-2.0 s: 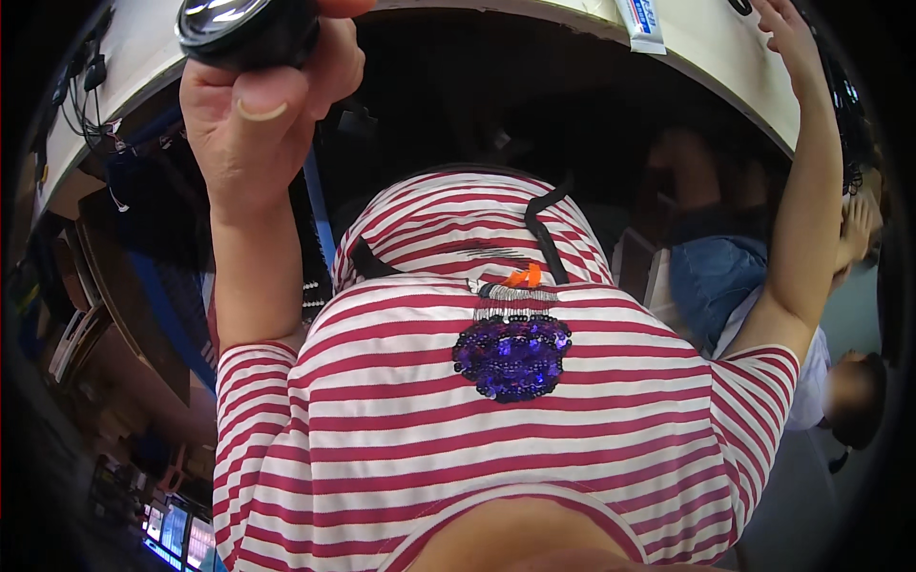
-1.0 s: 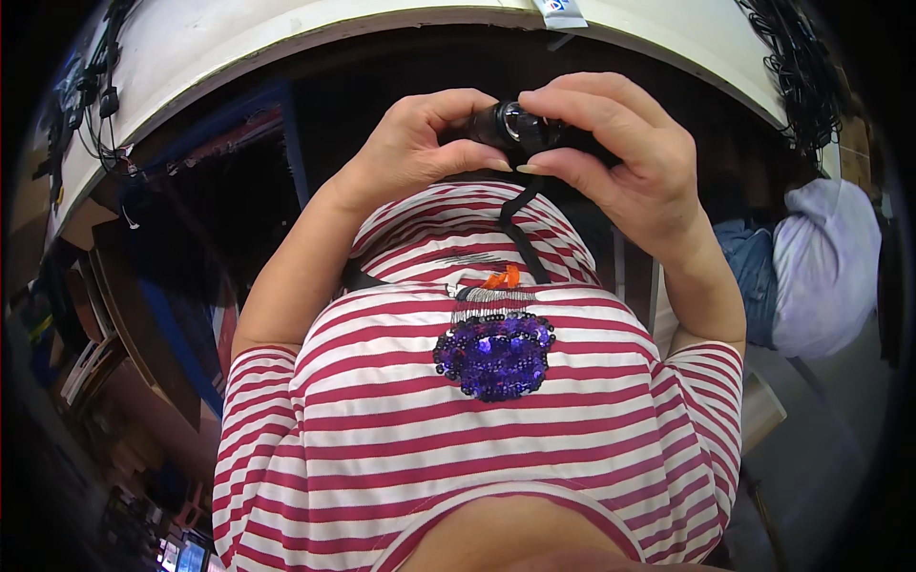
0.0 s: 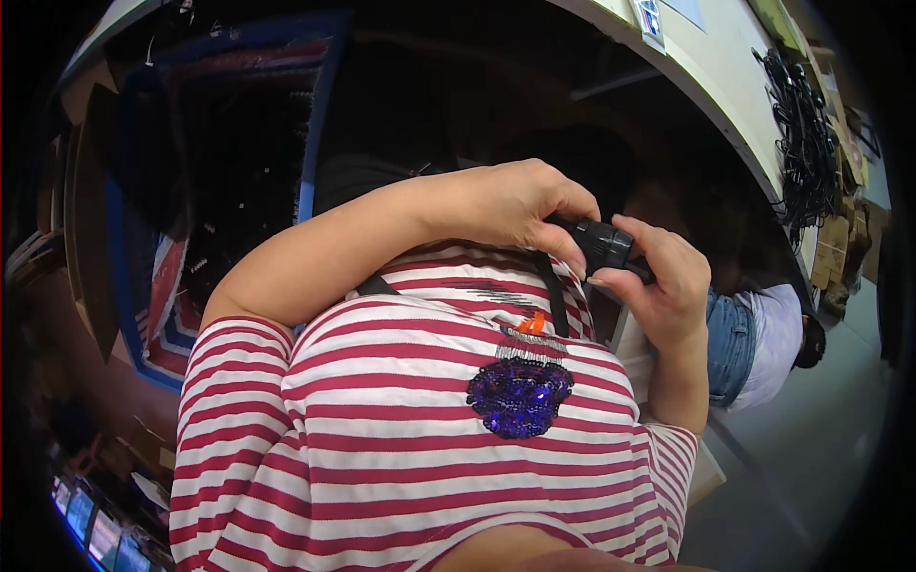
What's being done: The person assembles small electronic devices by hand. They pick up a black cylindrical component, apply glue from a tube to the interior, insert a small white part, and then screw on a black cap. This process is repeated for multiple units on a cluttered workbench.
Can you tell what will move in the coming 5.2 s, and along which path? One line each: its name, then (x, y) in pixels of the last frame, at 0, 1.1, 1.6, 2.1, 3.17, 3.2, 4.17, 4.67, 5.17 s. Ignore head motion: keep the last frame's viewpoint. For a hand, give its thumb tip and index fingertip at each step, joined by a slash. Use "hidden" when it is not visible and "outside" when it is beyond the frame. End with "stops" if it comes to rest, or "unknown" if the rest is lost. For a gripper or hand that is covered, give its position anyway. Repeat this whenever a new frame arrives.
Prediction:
black cylindrical lamp with cable: (595, 243) (584, 211) (584, 216) (597, 214) (612, 181) (615, 175) hidden hidden hidden
black ring cap: (620, 247) (600, 219) (597, 226) (619, 218) (633, 182) (635, 177) hidden hidden hidden
left hand: (579, 271)/(584, 239) (567, 247)/(566, 222) (562, 249)/(565, 215) (579, 240)/(583, 211) (593, 204)/(593, 179) (596, 201)/(595, 175) (563, 89)/(578, 64) (654, 220)/(677, 147) (782, 122)/(766, 78)
right hand: (596, 279)/(619, 216) (574, 256)/(606, 192) (574, 254)/(601, 217) (598, 235)/(620, 211) (613, 191)/(626, 178) (618, 186)/(629, 174) unknown

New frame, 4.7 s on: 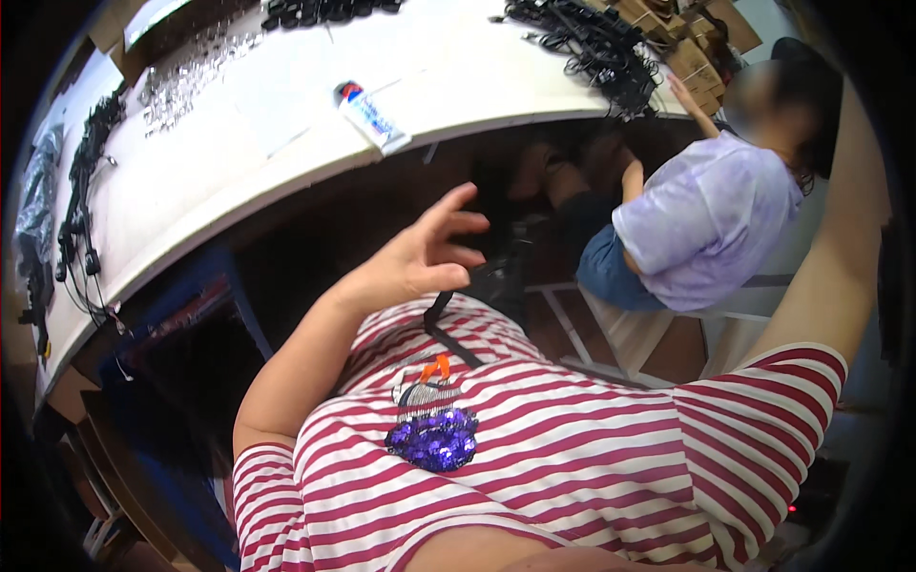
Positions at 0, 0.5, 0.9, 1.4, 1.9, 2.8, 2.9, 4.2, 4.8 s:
black cylindrical lamp with cable: hidden hidden (488, 4) (447, 5) (466, 12) (500, 27) stops
black cylindrical lamp with cable: hidden hidden hidden hidden hidden (83, 219) (74, 224) (279, 251) (219, 267)
left hand: (473, 274)/(468, 189) (530, 71)/(500, 41) (465, 195)/(479, 160) (401, 266)/(417, 218) (238, 382)/(233, 374) (107, 214)/(101, 226) (85, 219)/(85, 226) (120, 302)/(117, 272) (178, 295)/(206, 221)

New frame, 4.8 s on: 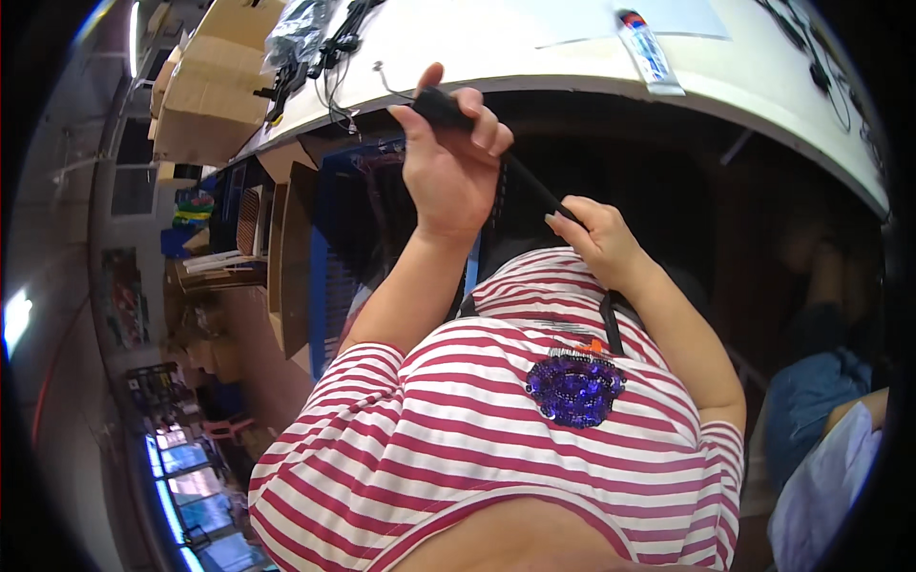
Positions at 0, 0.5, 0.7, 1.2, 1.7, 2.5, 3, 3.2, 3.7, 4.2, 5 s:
black cylindrical lamp with cable: (444, 110) (437, 113) (420, 118) (520, 169) (545, 177) (566, 191) (576, 191) (581, 190) (585, 194) (582, 192) (577, 199)
left hand: (387, 110)/(442, 67) (367, 131)/(410, 80) (348, 140)/(389, 88) (504, 177)/(537, 142) (503, 165)/(499, 131) (492, 140)/(496, 133) (501, 148)/(505, 142) (507, 150)/(506, 141) (516, 154)/(512, 150) (510, 146)/(507, 145) (515, 153)/(522, 156)
right hand: (553, 221)/(565, 228) (582, 227)/(582, 208) (592, 229)/(591, 218) (503, 142)/(501, 125) (513, 136)/(516, 138) (525, 149)/(533, 155) (523, 144)/(539, 152) (525, 143)/(541, 152) (536, 144)/(549, 153) (550, 162)/(556, 158) (535, 150)/(550, 159)

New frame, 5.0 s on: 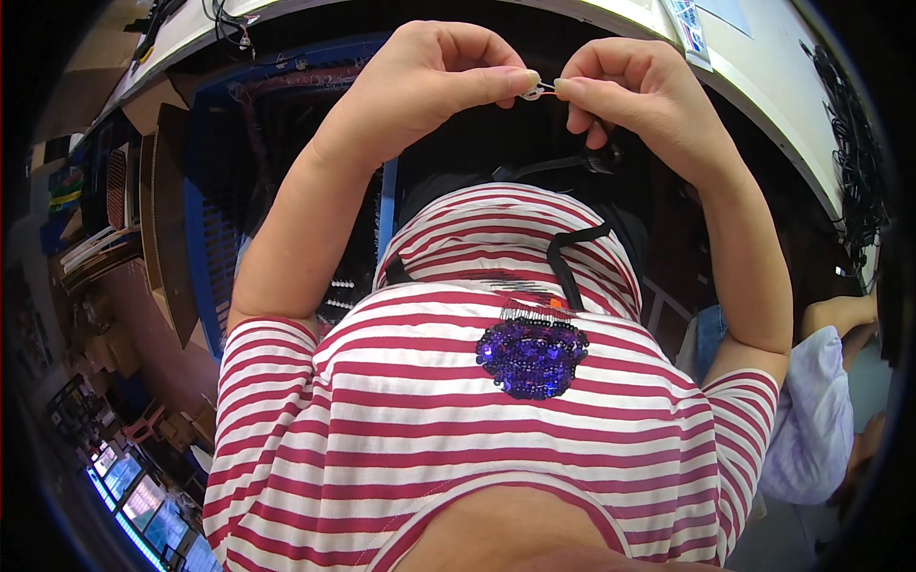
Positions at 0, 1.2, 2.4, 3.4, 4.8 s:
black cylindrical lamp with cable: (603, 157) (616, 104) (553, 112) (574, 86) (620, 69)
white and blue glue tube: (688, 27) (688, 27) (688, 27) (695, 30) (669, 135)
left hand: (529, 84)/(523, 86) (529, 67)/(527, 72) (580, 154)/(568, 66) (629, 111)/(612, 102) (677, 117)/(669, 94)
right hand: (560, 87)/(562, 98) (568, 83)/(568, 63) (582, 39)/(566, 28) outside/(692, 3) (674, 100)/(669, 114)

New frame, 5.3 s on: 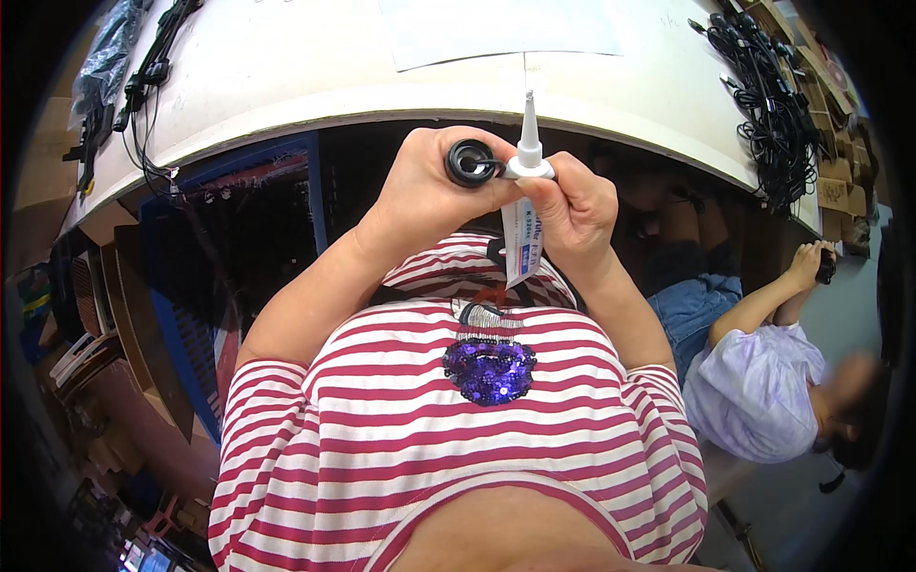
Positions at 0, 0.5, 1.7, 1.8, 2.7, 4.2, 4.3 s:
black cylindrical lamp with cable: (471, 163) (471, 139) (467, 161) (464, 155) (451, 117) (447, 100) (436, 95)
white and blue glue tube: (525, 212) (582, 210) (583, 263) (595, 241) (566, 75) stops
left hand: (525, 191)/(519, 171) (513, 195)/(522, 154) (486, 201)/(499, 177) (488, 197)/(501, 172) (466, 157)/(489, 108) (478, 147)/(469, 42) (464, 139)/(451, 35)
right hand: (515, 179)/(526, 188) (582, 158)/(569, 179) (520, 204)/(526, 236) (532, 186)/(532, 227) (560, 28)/(568, 39) (447, 214)/(450, 200) (450, 218)/(452, 203)

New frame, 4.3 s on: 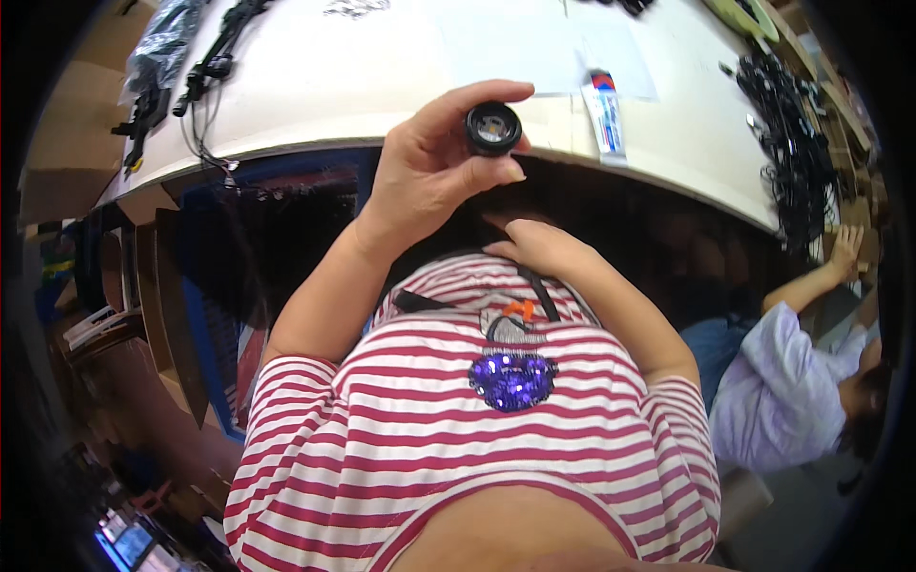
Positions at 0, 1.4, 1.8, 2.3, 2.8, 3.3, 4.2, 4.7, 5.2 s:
black cylindrical lamp with cable: (492, 129) (355, 135) (455, 132) (488, 127) (467, 122) (501, 129) (537, 164) (528, 145) (519, 138)
small clear lens: hidden (371, 45) (454, 122) (492, 121) (468, 116) (508, 124) hidden hidden hidden
black ring cap: hidden hidden hidden hidden (623, 46) (644, 45) (561, 153) (548, 145) (537, 142)
left hand: (524, 172)/(517, 80) (352, 157)/(390, 133) (458, 154)/(468, 144) (493, 150)/(503, 128) (473, 142)/(488, 124) (499, 156)/(513, 134) (532, 192)/(542, 166) (530, 171)/(537, 155) (519, 165)/(527, 143)
right hand: (492, 243)/(495, 229) (376, 55)/(374, 45) (476, 132)/(448, 106) (593, 34)/(586, 12) (630, 35)/(629, 46) (634, 57)/(637, 39) (547, 182)/(554, 133) (545, 164)/(545, 124) (531, 153)/(547, 106)

